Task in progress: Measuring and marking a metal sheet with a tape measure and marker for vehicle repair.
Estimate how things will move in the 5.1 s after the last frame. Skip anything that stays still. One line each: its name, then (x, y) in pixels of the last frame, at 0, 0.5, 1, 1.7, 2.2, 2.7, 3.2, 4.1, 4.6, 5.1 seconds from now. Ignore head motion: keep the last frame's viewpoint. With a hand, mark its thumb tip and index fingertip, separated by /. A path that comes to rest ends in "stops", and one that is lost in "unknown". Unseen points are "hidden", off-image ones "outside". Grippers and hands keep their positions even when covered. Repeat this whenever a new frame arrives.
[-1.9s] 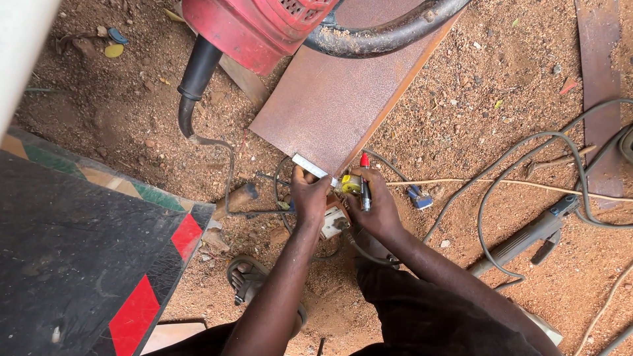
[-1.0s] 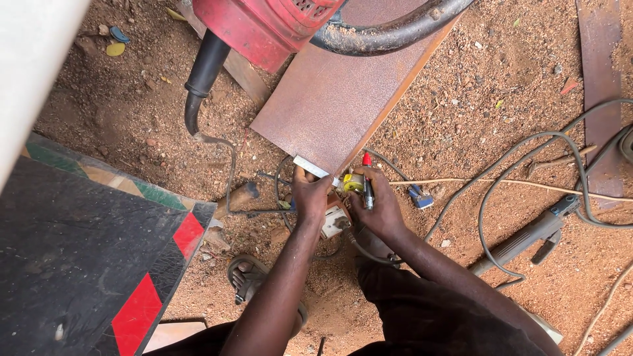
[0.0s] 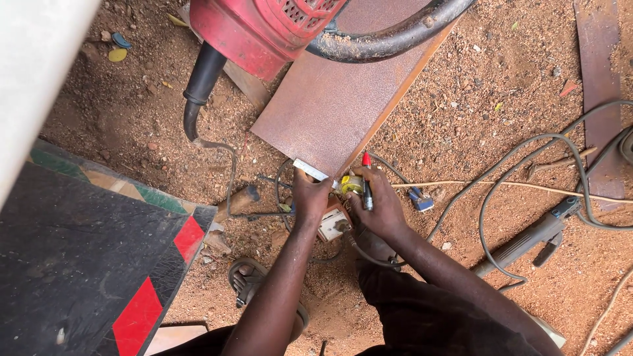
wide rusty metal sheet: (356, 67) (355, 75) (351, 80) (348, 84) (350, 84) (351, 86) (380, 97) (437, 110) stops
yellow tape measure: (351, 185) hidden hidden hidden hidden hidden (382, 205) (387, 227) (398, 230) (397, 228)
red-tipped marker pen: (367, 182) (333, 161) (321, 166) (319, 170) (320, 169) (328, 166) (402, 206) (418, 243) (422, 253) (436, 216)
left hand: (330, 179)/(297, 168) (336, 181)/(321, 171) (334, 183)/(322, 170) (331, 187)/(319, 168) (332, 188)/(324, 174) (331, 190)/(323, 176) (361, 203)/(339, 181) (399, 234)/(397, 230) (391, 242)/(394, 228) (373, 211)/(375, 204)
right hand: (349, 195)/(357, 169) (325, 165)/(326, 158) (313, 174)/(316, 161) (312, 180)/(316, 167) (312, 178)/(317, 166) (322, 172)/(324, 160) (375, 218)/(392, 198) (400, 249)/(413, 236) (417, 246)/(413, 246) (434, 224)/(439, 213)

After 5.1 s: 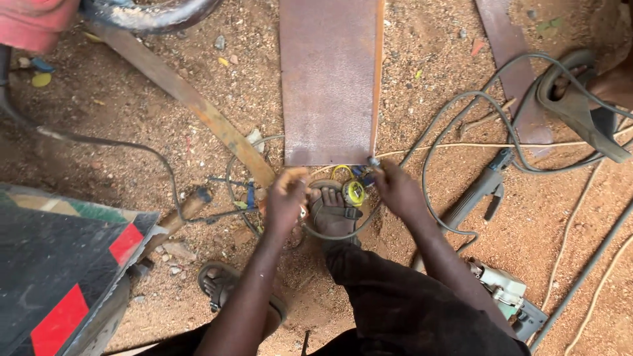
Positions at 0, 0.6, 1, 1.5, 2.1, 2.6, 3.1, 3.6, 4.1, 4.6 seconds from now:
wide rusty metal sheet: (331, 69) (331, 69) (317, 58) (296, 62) (267, 58) (263, 67) (274, 68) (258, 55) (268, 63) (268, 63)
narrow rusty metal strip: (512, 64) (512, 64) (512, 64) (512, 64) (512, 64) (479, 35) (472, 35) (338, 6) (280, 105) (255, 116)
red-tipped marker pen: (374, 166) (409, 134) (395, 140) (378, 145) (467, 54) (499, 49) (495, 41) (363, 43) (291, 103) (349, 141)
left hand: (307, 179)/(309, 173) (290, 147)/(270, 122) (274, 150)/(268, 141) (247, 182)/(240, 173) (288, 152)/(286, 144) (280, 146)/(279, 145) (278, 145)/(278, 148) (277, 146)/(277, 142) (291, 141)/(283, 134) (267, 139)/(266, 133)
right hand: (373, 173)/(377, 163) (407, 141)/(409, 135) (376, 144)/(384, 138) (355, 156)/(361, 162) (448, 60)/(458, 59) (474, 65)/(496, 49) (476, 59)/(481, 52) (355, 74)/(351, 53) (297, 118)/(298, 109) (343, 159)/(344, 128)

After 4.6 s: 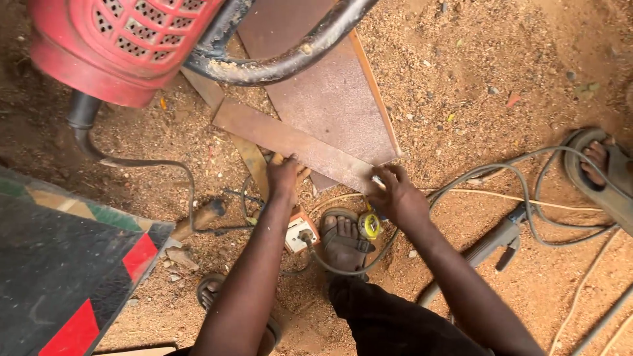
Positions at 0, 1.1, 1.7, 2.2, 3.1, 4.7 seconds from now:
wide rusty metal sheet: (316, 79) (316, 79) (315, 82) (311, 104) (300, 110) (302, 134)
narrow rusty metal strip: (297, 146) (299, 152) (302, 153) (288, 168) (275, 167) (249, 231)
red-tipped marker pen: (379, 183) (365, 195) (396, 171) (379, 188) (357, 194) hidden
left hand: (296, 154)/(296, 147) (286, 151)/(278, 140) (287, 146)/(274, 129) (280, 155)/(263, 136) (265, 161)/(260, 154) (216, 184)/(222, 177)
right hand: (367, 200)/(377, 168) (356, 200)/(356, 190) (380, 169)/(382, 179) (358, 199)/(357, 201) (339, 210)/(344, 210) (352, 181)/(355, 186)

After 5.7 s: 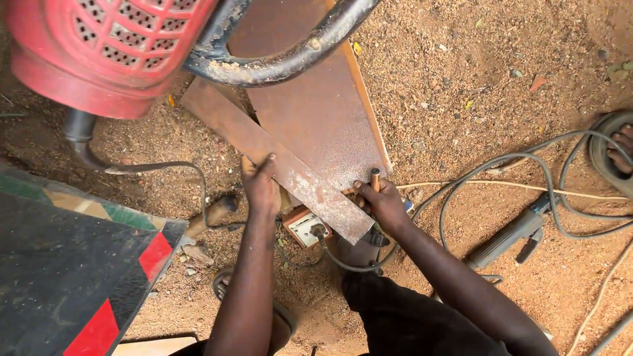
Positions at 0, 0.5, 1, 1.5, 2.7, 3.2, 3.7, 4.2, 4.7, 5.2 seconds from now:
wide rusty metal sheet: (309, 104) (306, 104) (300, 106) (300, 107) (307, 113) (268, 93) (309, 146) (275, 118) (280, 117) (270, 120)
narrow rusty metal strip: (277, 161) (274, 158) (272, 162) (272, 163) (287, 163) (264, 128) (309, 179) (269, 174) (265, 174) (267, 180)
red-tipped marker pen: (376, 181) (368, 184) (368, 184) (363, 186) (379, 179) (371, 185) (364, 191) (357, 197) (357, 198) (372, 197)
left hand: (273, 156)/(261, 148) (258, 147)/(258, 143) (259, 141)/(260, 138) (259, 139)/(261, 137) (269, 139)/(269, 136) (274, 118)/(279, 120) (285, 147)/(293, 147) (258, 150)/(261, 148) (255, 154)/(258, 152) (258, 158)/(260, 161)
right hand: (357, 184)/(361, 198) (351, 201)/(353, 196) (351, 201)/(356, 198) (348, 204)/(352, 199) (359, 196)/(365, 196) unknown

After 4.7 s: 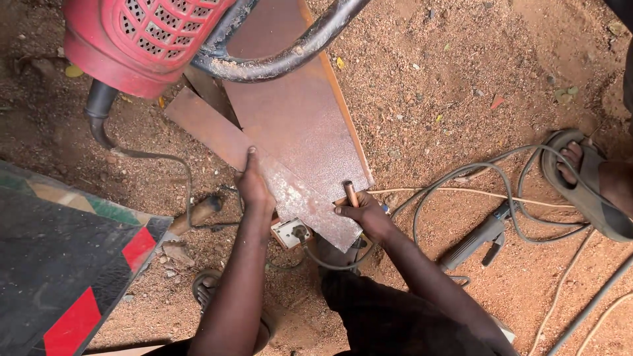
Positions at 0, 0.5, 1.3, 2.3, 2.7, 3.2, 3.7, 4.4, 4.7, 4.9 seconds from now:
wide rusty metal sheet: (292, 109) (285, 111) (281, 114) (280, 114) (278, 111) (279, 109) (327, 102) stops
narrow rusty metal strip: (264, 170) (265, 177) (264, 178) (263, 177) (259, 172) (258, 171) (251, 174) (252, 104) stops
red-tipped marker pen: (351, 195) (367, 192) (293, 145) (286, 157) (329, 186) (371, 198) (391, 179) (425, 202) (393, 216) (392, 215)
left hand: (253, 151)/(255, 150) (256, 155)/(255, 159) (255, 157)/(259, 157) (254, 156)/(252, 167) (252, 155)/(252, 162) (250, 157)/(250, 165) (233, 160)/(241, 157) (277, 171)/(278, 164) (316, 195)/(321, 189) (322, 198)/(327, 188)
right hand: (338, 211)/(342, 207) (365, 201)/(360, 207) (293, 150)/(285, 141) (285, 166)/(279, 152) (331, 187)/(324, 179) (370, 182)/(367, 189) (387, 159)/(383, 173) (413, 187)/(411, 193) (390, 207)/(383, 201) (397, 208)/(389, 191)

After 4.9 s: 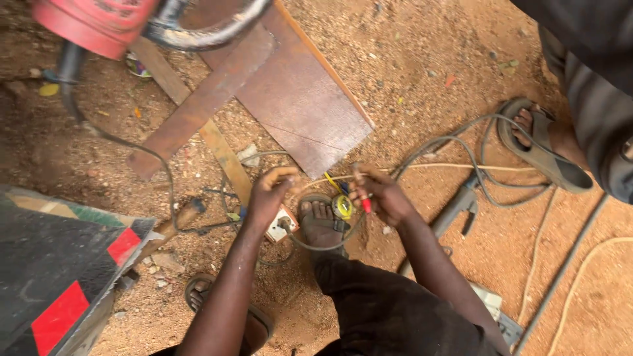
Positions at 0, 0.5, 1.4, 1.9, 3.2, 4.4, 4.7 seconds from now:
wide rusty metal sheet: (282, 84) (282, 84) (291, 85) (293, 81) (310, 81) (284, 103) (311, 104)
red-tipped marker pen: (361, 190) (516, 117) (546, 100) (550, 91) hidden hidden hidden
green and silver electric metal shear: (490, 310) (490, 310) (490, 310) (490, 310) (490, 310) (504, 276) (486, 264)
left hand: (291, 184)/(295, 174) (204, 178)/(193, 173) (263, 117)/(248, 120) (277, 123)/(276, 124) (252, 96)/(255, 93) (258, 106)/(244, 107) (272, 121)/(280, 117)
right hand: (363, 182)/(355, 167) (540, 113)/(538, 116) (574, 91)/(579, 88) (581, 99)/(595, 93) (477, 289)/(477, 291) (497, 316)/(504, 298) (484, 295)/(481, 282)

